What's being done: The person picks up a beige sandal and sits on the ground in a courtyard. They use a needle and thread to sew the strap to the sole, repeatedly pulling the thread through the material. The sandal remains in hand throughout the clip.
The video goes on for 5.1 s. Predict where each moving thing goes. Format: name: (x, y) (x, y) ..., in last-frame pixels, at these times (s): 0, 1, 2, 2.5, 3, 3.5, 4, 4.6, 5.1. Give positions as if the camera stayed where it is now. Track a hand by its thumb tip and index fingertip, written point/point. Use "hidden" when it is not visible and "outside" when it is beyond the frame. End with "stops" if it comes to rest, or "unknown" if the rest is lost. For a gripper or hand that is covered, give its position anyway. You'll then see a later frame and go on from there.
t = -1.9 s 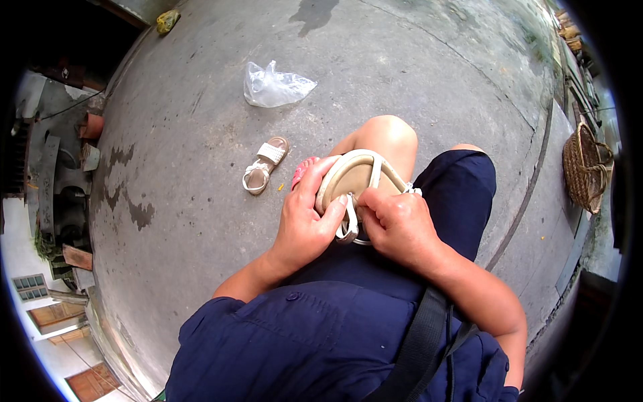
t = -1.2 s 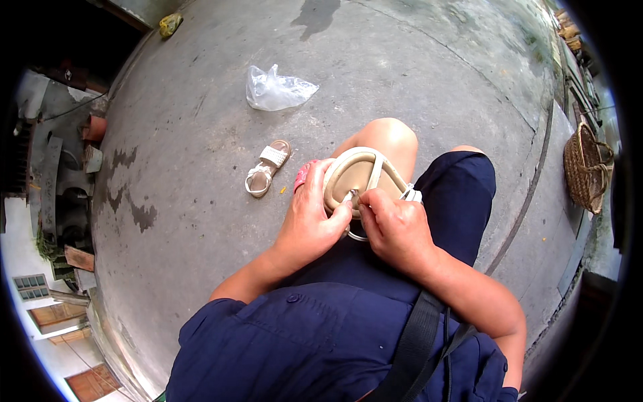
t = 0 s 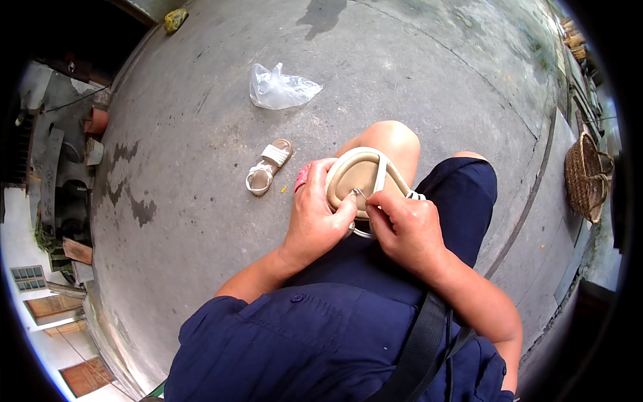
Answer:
beige strappy sandal: (367, 185) (367, 186) (369, 191) (368, 190) (369, 188) (367, 187) (365, 191) (357, 186) (353, 183)
sewing needle with white thread: (363, 196) (361, 200) (367, 208) (365, 208) (365, 204) (364, 200) (364, 205) (356, 187) (348, 190)
left hand: (349, 199)/(339, 168) (351, 199)/(344, 168) (353, 204)/(347, 173) (347, 200)/(343, 167) (344, 204)/(338, 170) (345, 199)/(338, 170) (346, 198)/(335, 167) (343, 198)/(336, 152) (340, 193)/(330, 151)
right hand: (373, 209)/(376, 209) (370, 212)/(368, 210) (371, 217)/(373, 217) (370, 219)/(375, 221) (367, 211)/(368, 213) (366, 211)/(364, 211) (374, 213)/(378, 212) (367, 192)/(369, 189) (365, 188)/(372, 191)

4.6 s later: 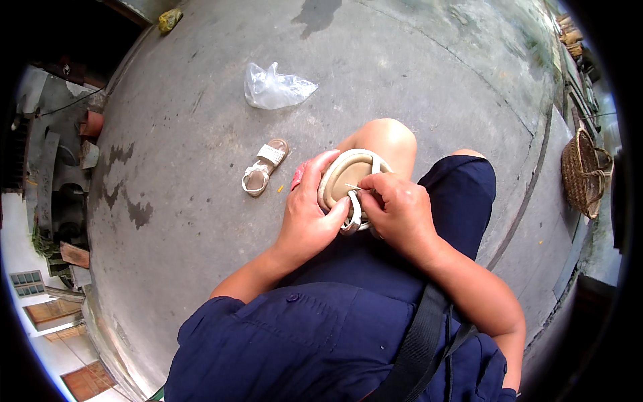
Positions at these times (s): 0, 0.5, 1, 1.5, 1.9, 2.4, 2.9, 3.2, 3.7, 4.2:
beige strappy sandal: (355, 186) (350, 183) (349, 187) (303, 220) (397, 230) (401, 231) (392, 230) stops
sewing needle with white thread: (354, 187) (345, 190) (350, 189) (552, 202) (507, 212) (472, 219) (450, 223) (446, 218) stops
left hand: (341, 198)/(333, 152) (338, 193)/(326, 151) (331, 193)/(322, 145) (404, 180)/(435, 138) (461, 183)/(458, 169) (456, 211)/(454, 203) (446, 207)/(443, 198) stops
right hand: (364, 192)/(367, 188) (362, 188)/(369, 190) (366, 198)/(368, 190) (558, 206)/(555, 181) (466, 214)/(465, 219) (466, 224)/(465, 228) (471, 228)/(466, 220) (470, 224)/(463, 217) (474, 220)/(465, 217) (476, 217)/(466, 214)

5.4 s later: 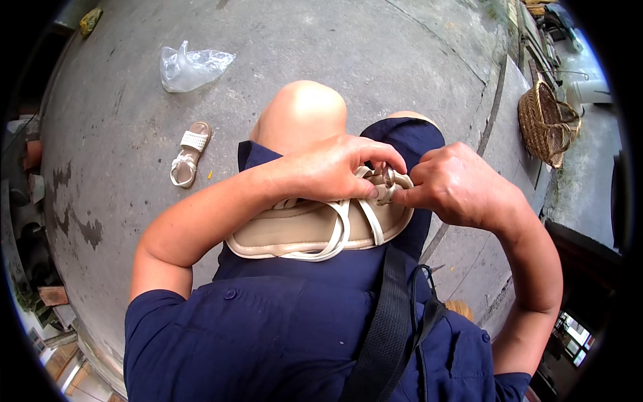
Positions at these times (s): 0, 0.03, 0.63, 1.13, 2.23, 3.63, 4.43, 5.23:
beige strappy sandal: (320, 221) (319, 222) (320, 222) (320, 223) (320, 226) (315, 235) (313, 229) (307, 240)
sewing needle with white thread: (389, 202) (390, 203) (392, 196) (384, 199) (390, 200) (386, 215) (392, 198) (376, 217)
left hand: (371, 191)/(400, 169) (370, 192)/(401, 170) (384, 190)/(386, 173) (379, 188)/(381, 172) (373, 190)/(393, 173) (369, 212)/(376, 208) (376, 193)/(370, 186) (359, 214)/(374, 181)
right hand: (422, 199)/(414, 198) (423, 200)/(415, 199) (431, 194)/(413, 193) (417, 203)/(408, 200) (417, 189)/(399, 194) (412, 213)/(396, 217) (427, 207)/(421, 203) (406, 218)/(408, 218)

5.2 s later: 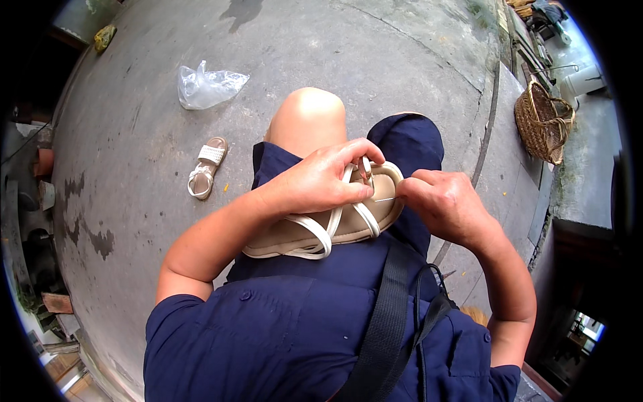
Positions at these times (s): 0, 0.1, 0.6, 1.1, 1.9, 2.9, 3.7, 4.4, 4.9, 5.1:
beige strappy sandal: (325, 221) (324, 222) (325, 224) (328, 225) (326, 218) (315, 210) (316, 216) (176, 207) (201, 212) (205, 211)
sewing needle with white thread: (385, 199) (384, 199) (380, 196) (383, 188) (424, 190) hidden hidden (245, 186) (226, 191) (236, 187)
left hand: (370, 194)/(380, 167) (370, 190)/(379, 166) (369, 188)/(374, 168) (367, 195)/(380, 170) (361, 196)/(374, 156) (317, 181)/(339, 158) (352, 201)/(355, 179) (145, 153)/(192, 156) (176, 147)/(224, 166) (183, 152)/(237, 167)
right hand: (412, 198)/(414, 197) (410, 198)/(414, 196) (409, 200)/(412, 196) (407, 187)/(400, 187) (427, 173)/(426, 166) (358, 190)/(351, 173) (363, 176)/(347, 179) (311, 197)/(281, 187) (290, 200)/(245, 185) (300, 195)/(259, 185)

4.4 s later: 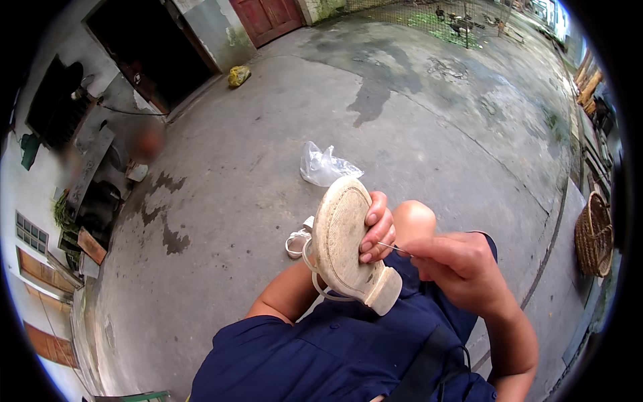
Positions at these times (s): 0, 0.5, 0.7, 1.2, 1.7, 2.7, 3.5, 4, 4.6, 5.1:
beige strappy sandal: (349, 243) (360, 252) (363, 252) (399, 290) (398, 283) (343, 264) (349, 269) (351, 269) (393, 292) (394, 296)
sewing needle with white thread: (390, 246) (380, 245) (384, 246) hidden hidden (370, 262) (372, 266) (374, 266) hidden hidden
left hand: (345, 209)/(368, 222) (366, 214)/(379, 233) (369, 218)/(385, 236) (425, 289)/(425, 274) (418, 275)/(422, 261) (335, 257)/(360, 250) (343, 264)/(364, 255) (346, 263)/(367, 257) (417, 285)/(417, 275) (414, 290)/(425, 274)
right hand: (418, 260)/(408, 251) (408, 260)/(394, 244) (412, 259)/(399, 247) (450, 293)/(443, 282) (446, 288)/(438, 279) (398, 274)/(384, 263) (396, 277)/(387, 266) (399, 278)/(388, 267) (445, 292)/(435, 281) (437, 297)/(428, 284)

